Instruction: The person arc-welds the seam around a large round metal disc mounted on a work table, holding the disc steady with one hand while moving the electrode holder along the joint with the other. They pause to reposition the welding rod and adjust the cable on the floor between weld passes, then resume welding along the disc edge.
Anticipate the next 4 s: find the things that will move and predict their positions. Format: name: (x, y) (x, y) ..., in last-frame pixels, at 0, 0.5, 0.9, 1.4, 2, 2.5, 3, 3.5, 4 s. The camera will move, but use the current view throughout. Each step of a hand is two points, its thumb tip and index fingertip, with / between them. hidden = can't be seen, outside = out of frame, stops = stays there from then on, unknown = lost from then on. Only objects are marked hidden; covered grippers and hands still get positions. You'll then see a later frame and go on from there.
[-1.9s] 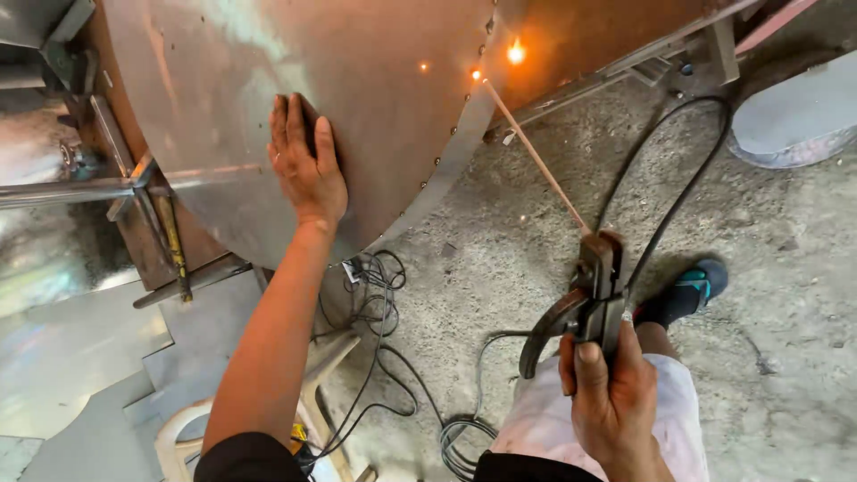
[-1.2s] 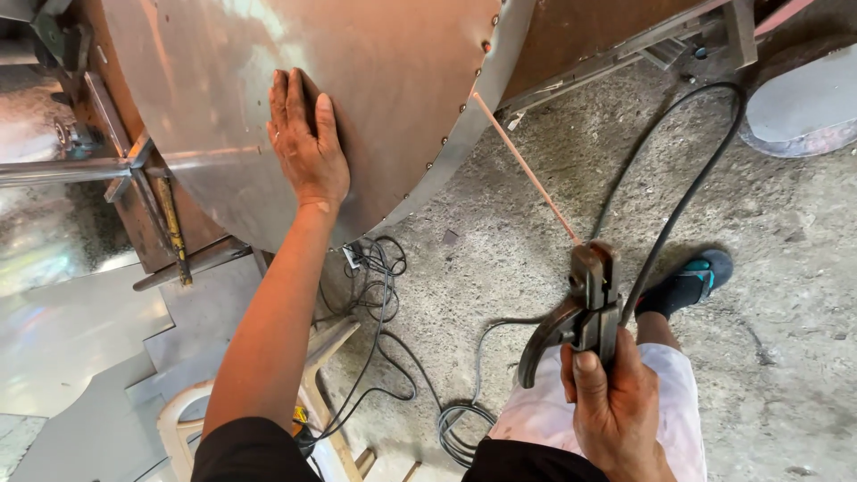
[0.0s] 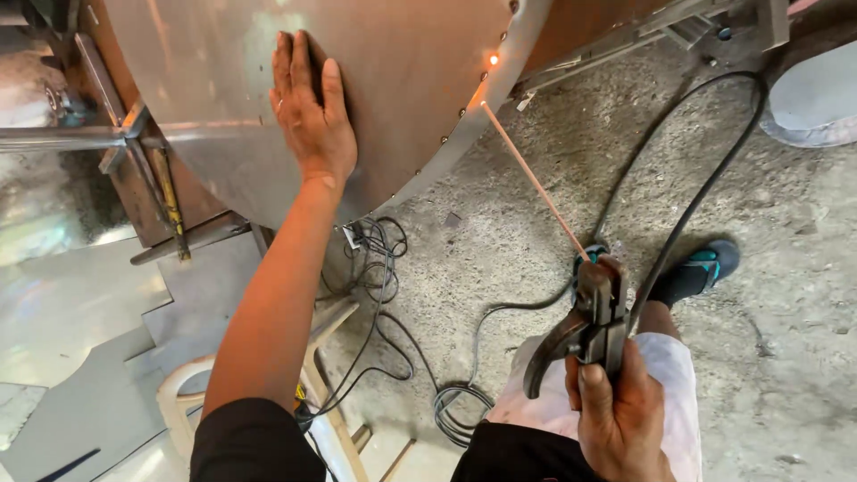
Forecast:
black electrode holder with welding rod: (597, 324) (594, 320) (589, 323) (596, 335) (611, 283) (580, 285) (571, 283) (570, 276) (570, 275)
left hand: (329, 65)/(298, 34) (329, 64)/(296, 33) (334, 63)/(302, 31) (337, 54)/(306, 16) (371, 7)/outside outside outside stops
right hand: (591, 362)/(584, 353) (587, 359)/(578, 354) (583, 363)/(573, 352) (588, 361)/(575, 348) (587, 320)/(572, 314) (553, 318)/(539, 314) (551, 317)/(542, 316) (550, 311)/(539, 310) (550, 309)/(538, 307)

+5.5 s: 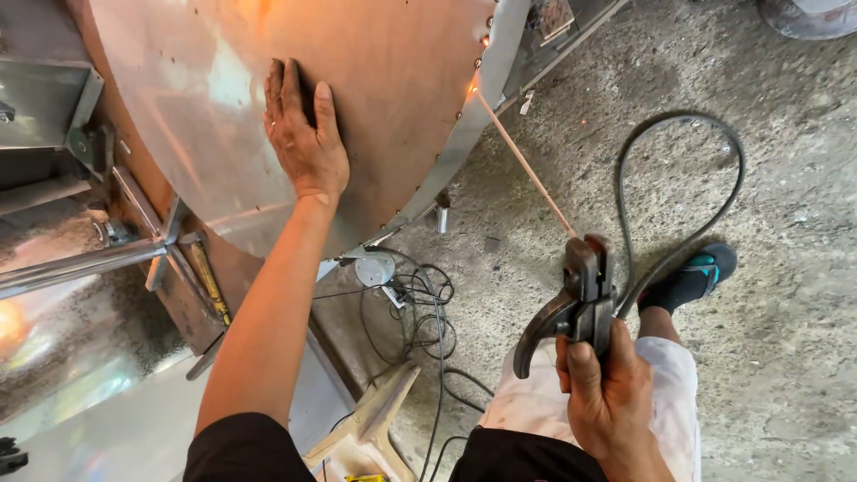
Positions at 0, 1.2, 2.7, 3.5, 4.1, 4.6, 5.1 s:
black electrode holder with welding rod: (584, 304) (588, 326) (603, 332) (558, 298) (559, 257) stops
left hand: (322, 88)/(288, 62) (325, 92)/(300, 54) (338, 71)/(315, 29) (442, 205)/(401, 104) (476, 302)/(437, 144) (479, 300)/(439, 133) (480, 302)/(440, 134)
right hand: (579, 341)/(570, 342) (585, 360)/(578, 361) (594, 363)/(581, 351) (535, 334)/(523, 331) (542, 288)/(541, 293) (544, 284)/(544, 279) (544, 284)/(539, 279)

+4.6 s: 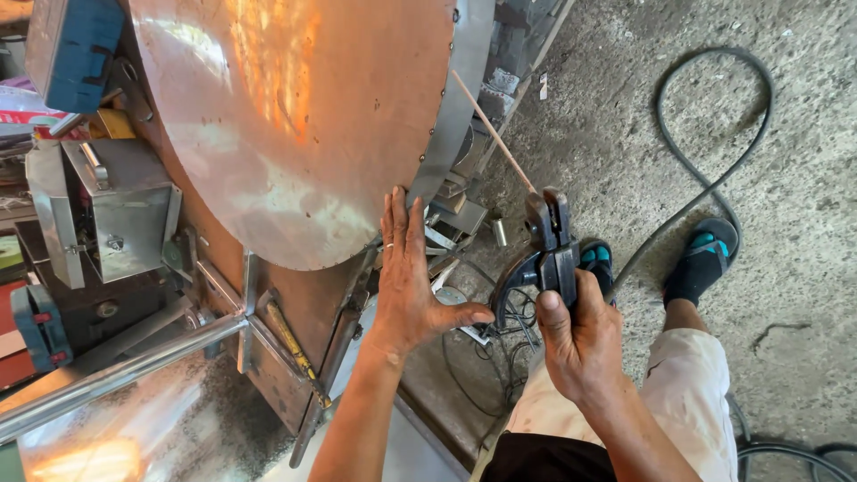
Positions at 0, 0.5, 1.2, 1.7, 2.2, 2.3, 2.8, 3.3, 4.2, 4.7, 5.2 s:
black electrode holder with welding rod: (552, 257) (551, 258) (551, 256) (547, 254) (553, 283) (552, 286) (553, 287) (562, 288) (551, 283) stops
left hand: (493, 324)/(412, 197) (493, 325)/(412, 198) (494, 324)/(413, 200) (490, 316)/(403, 197) (492, 336)/(429, 220) (491, 339)/(433, 223) (492, 342)/(435, 224) (495, 335)/(424, 209) (487, 334)/(427, 231) stops
right hand: (543, 293)/(549, 287) (544, 293)/(546, 289) (545, 292)/(547, 291) (543, 289)/(543, 286) (545, 313)/(550, 309) (544, 315)/(552, 310) (544, 316)/(551, 310) (554, 319)/(553, 316) (538, 311)/(549, 313) (538, 312)/(547, 315) (544, 317)/(548, 314)

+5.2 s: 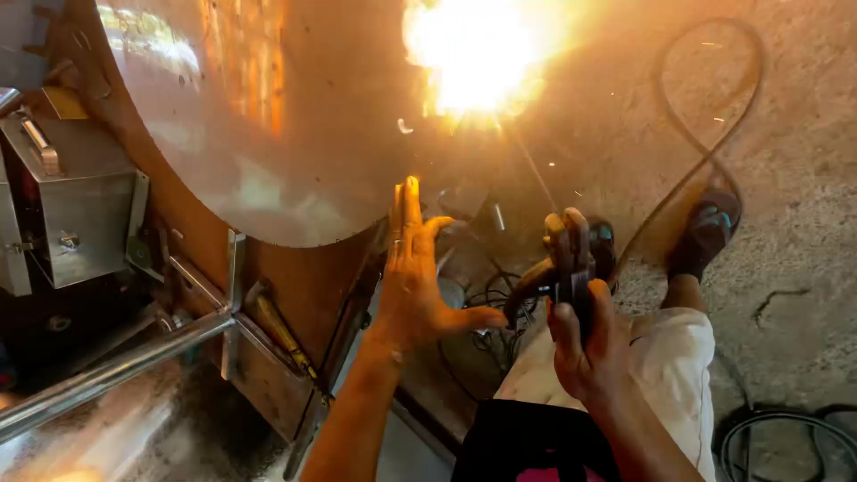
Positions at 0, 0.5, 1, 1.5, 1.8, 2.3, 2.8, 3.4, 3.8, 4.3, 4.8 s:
black electrode holder with welding rod: (570, 272) (562, 290) (563, 289) (563, 288) (566, 297) (559, 301) (567, 299) (664, 306) (606, 310) (523, 262) (508, 253)
left hand: (504, 323)/(441, 216) (501, 338)/(450, 216) (501, 340)/(450, 217) (501, 337)/(441, 211) (502, 341)/(451, 218) (499, 344)/(448, 213) (499, 339)/(448, 217) (349, 228)/(366, 229) (369, 206)/(342, 175) (444, 294)/(383, 171) (450, 299)/(390, 172)
right hand: (560, 305)/(561, 302) (553, 317)/(564, 316) (553, 317)/(561, 311) (554, 317)/(555, 312) (555, 327)/(560, 301) (550, 329)/(561, 307) (560, 326)/(560, 312) (647, 333)/(637, 317) (594, 327)/(591, 313) (508, 289)/(512, 295) (491, 278)/(501, 281)

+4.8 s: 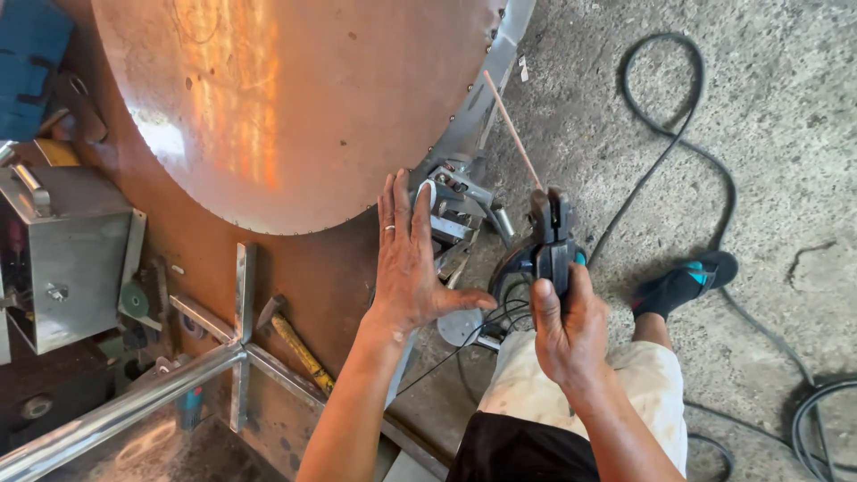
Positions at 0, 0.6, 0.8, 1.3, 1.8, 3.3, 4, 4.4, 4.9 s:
black electrode holder with welding rod: (550, 252) (552, 247) (549, 246) (547, 245) (548, 244) (551, 267) (547, 275) stops
left hand: (496, 309)/(418, 184) (498, 307)/(419, 180) (496, 306)/(419, 182) (494, 306)/(417, 180) (497, 298)/(415, 181) (489, 314)/(428, 202) (486, 315)/(411, 201) (488, 313)/(415, 200) (484, 311)/(400, 200)
right hand: (538, 279)/(547, 284) (541, 276)/(548, 279) (538, 275)/(547, 277) (538, 273)/(544, 280) (540, 274)/(542, 275) (541, 296)/(540, 300) (536, 303)/(550, 309) (537, 298)/(548, 301) (535, 298)/(540, 294)

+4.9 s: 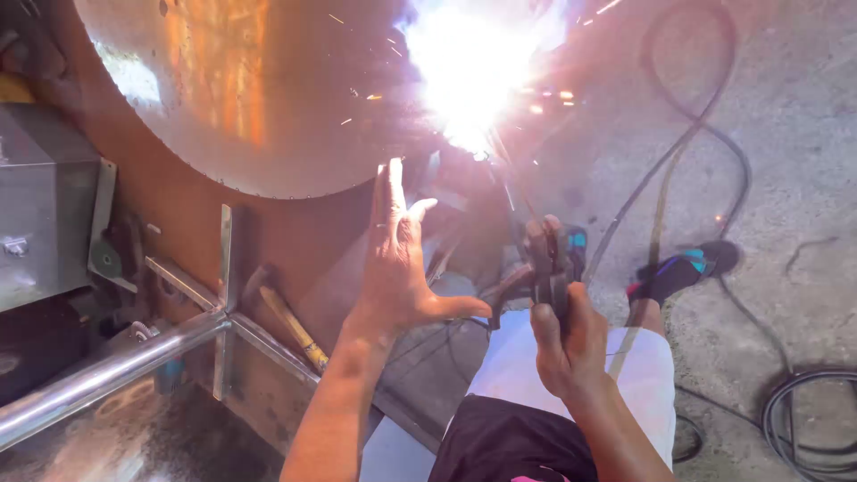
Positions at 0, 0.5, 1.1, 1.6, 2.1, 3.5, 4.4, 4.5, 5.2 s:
black electrode holder with welding rod: (549, 278) (549, 286) (545, 292) (543, 301) (538, 303) (584, 353) (330, 402) (320, 388) (355, 356)
left hand: (488, 313)/(419, 188) (485, 319)/(422, 197) (487, 324)/(426, 202) (485, 327)/(423, 204) (483, 329)/(421, 202) (533, 433)/(521, 374) (342, 390)/(357, 392) (342, 384)/(357, 382) (363, 352)/(393, 368)
right hand: (539, 306)/(542, 301) (536, 312)/(548, 311) (535, 317)/(545, 306) (537, 328)/(549, 314) (531, 329)/(547, 308) (587, 391)/(581, 358) (734, 296)/(755, 281) (840, 261)/outside (634, 248)/(654, 241)

